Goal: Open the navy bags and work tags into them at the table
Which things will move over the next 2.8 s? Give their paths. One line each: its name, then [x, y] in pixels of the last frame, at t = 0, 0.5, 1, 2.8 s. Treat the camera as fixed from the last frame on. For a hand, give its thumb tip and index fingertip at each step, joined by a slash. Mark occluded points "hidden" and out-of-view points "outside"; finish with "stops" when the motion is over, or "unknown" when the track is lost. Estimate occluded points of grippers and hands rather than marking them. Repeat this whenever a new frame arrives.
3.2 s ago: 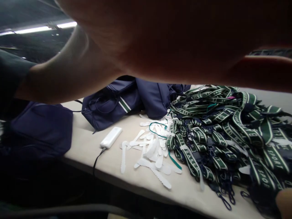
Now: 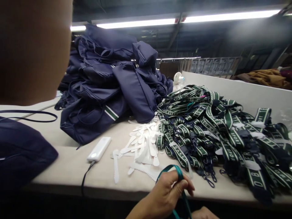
left hand: [188, 180]/[195, 192] [144, 164]/[146, 167] [136, 153]/[135, 148] [130, 154]/[130, 152]

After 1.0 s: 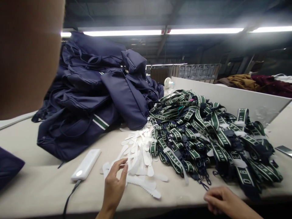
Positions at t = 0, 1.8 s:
left hand: [128, 166]/[127, 160] [122, 166]/[122, 164]
right hand: [206, 197]/[210, 210] [183, 176]/[171, 158]

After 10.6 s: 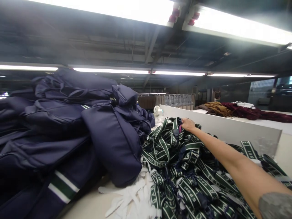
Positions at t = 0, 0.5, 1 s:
bundle of green and white lettered straps: [165, 139] [164, 150] [165, 144]
right hand: [182, 125]/[182, 124] [178, 149]/[176, 150] unknown

